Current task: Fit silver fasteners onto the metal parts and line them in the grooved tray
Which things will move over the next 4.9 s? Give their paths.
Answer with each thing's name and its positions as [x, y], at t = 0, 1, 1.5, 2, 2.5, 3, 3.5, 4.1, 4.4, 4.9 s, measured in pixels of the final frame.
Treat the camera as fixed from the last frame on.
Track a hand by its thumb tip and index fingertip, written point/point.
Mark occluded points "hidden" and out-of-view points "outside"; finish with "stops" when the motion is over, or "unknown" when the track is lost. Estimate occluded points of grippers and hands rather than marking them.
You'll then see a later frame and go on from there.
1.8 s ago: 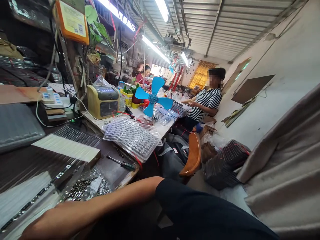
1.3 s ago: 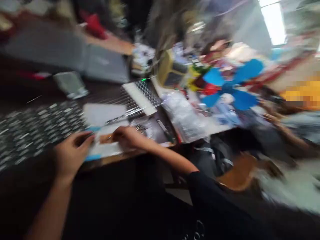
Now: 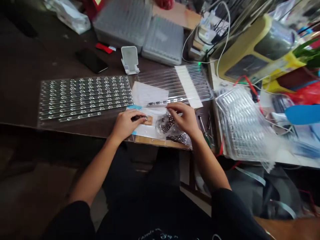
small metal part: [142, 118] [133, 112] [134, 113] [140, 112] [147, 119] [137, 112] [126, 114] [104, 112] hidden hidden
small metal part: hidden hidden hidden hidden hidden hidden hidden hidden [138, 103] [151, 103]
left hand: [146, 117]/[146, 116] [137, 111]/[139, 110] [138, 112]/[139, 110] [144, 112]/[144, 110] [150, 118]/[150, 118] [144, 111]/[144, 111] [131, 113]/[130, 109] [106, 112]/[106, 111] [140, 104]/[139, 102] [152, 105]/[150, 105]
right hand: [169, 109]/[162, 108] [172, 124]/[169, 125] [147, 118]/[144, 121] [152, 119]/[145, 120] [182, 121]/[177, 120] [194, 126]/[190, 125] [194, 126]/[190, 125] [196, 124]/[190, 123] [178, 124]/[175, 124] [175, 129]/[175, 127]

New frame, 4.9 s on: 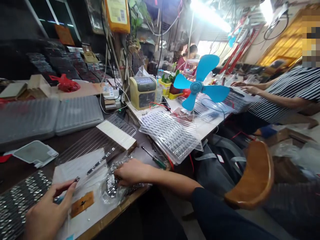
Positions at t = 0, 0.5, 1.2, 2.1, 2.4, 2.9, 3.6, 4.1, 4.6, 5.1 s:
small metal part: [73, 182] [53, 208] [53, 211] [72, 209] [55, 209] [55, 209] [54, 210] [56, 207] stops
left hand: [74, 184]/[73, 184] [61, 206]/[60, 201] [60, 205]/[61, 202] [76, 205]/[77, 205] [61, 206]/[64, 202] [60, 205]/[61, 201] [60, 205]/[61, 201] stops
right hand: [119, 182]/[121, 178] [117, 179]/[116, 181] [80, 206]/[81, 206] [115, 185]/[110, 185] [114, 183]/[114, 186] [97, 186]/[93, 193] [81, 200]/[77, 207] [81, 205]/[80, 205] [80, 204]/[79, 206] [79, 203]/[78, 207]

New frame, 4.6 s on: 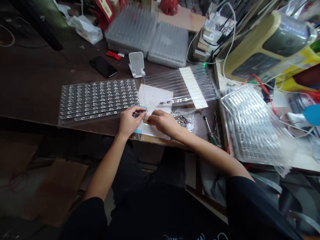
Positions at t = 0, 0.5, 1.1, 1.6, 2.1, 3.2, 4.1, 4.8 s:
small metal part: [142, 112] [142, 112] [142, 112] [148, 111] [153, 119] [151, 116] [116, 111] hidden
left hand: [145, 112]/[146, 110] [145, 112]/[146, 110] [145, 112]/[146, 110] [151, 112]/[152, 111] [157, 118]/[156, 117] [155, 116]/[153, 110] [121, 108]/[119, 108] [153, 104]/[153, 103]
right hand: [151, 121]/[148, 121] [152, 120]/[149, 121] [152, 119]/[149, 120] [163, 110]/[159, 109] [176, 104]/[171, 106] [176, 106]/[171, 108] [178, 126]/[173, 127] [166, 116]/[162, 117]

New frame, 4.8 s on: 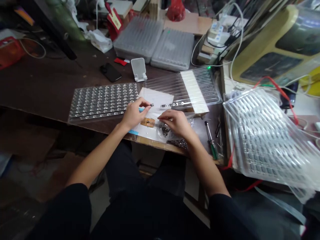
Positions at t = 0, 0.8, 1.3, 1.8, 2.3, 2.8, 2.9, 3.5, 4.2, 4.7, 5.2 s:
small metal part: [149, 105] [138, 117] [143, 122] [144, 122] [136, 113] [136, 114] [137, 115] [150, 120] [150, 120] [142, 116] [126, 111]
left hand: [149, 107]/[149, 106] [142, 116]/[142, 115] [146, 122]/[146, 121] [145, 121]/[145, 122] [137, 114]/[139, 112] [140, 115]/[138, 113] [140, 115]/[139, 114] [153, 121]/[152, 120] [152, 121]/[151, 121] [146, 116]/[146, 112] [131, 109]/[130, 108]
right hand: [160, 119]/[157, 120] [150, 121]/[145, 120] [170, 132]/[168, 131] [168, 133]/[167, 132] [162, 120]/[156, 122] [148, 122]/[145, 123] [149, 123]/[146, 124] [159, 114]/[155, 114] [158, 116]/[155, 115] [168, 121]/[164, 122] [170, 130]/[166, 130]

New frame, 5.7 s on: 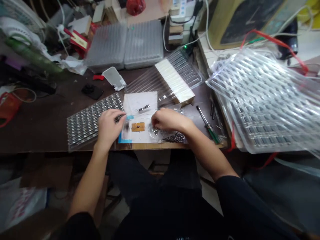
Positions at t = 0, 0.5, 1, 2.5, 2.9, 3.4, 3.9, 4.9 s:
small metal part: [122, 116] [124, 118] [125, 126] [122, 125] [123, 125] [135, 126] [137, 125] [133, 124]
left hand: [125, 116]/[126, 115] [124, 119]/[125, 118] [129, 125]/[129, 123] [124, 124]/[125, 123] [125, 124]/[126, 123] [138, 126]/[138, 126] [139, 125]/[138, 124] [134, 123]/[134, 122]
right hand: [158, 123]/[153, 126] [140, 125]/[136, 128] [140, 128]/[136, 131] [136, 126]/[132, 129] [141, 131]/[134, 135] [144, 114]/[141, 116] [141, 120]/[138, 122] [142, 121]/[140, 122]

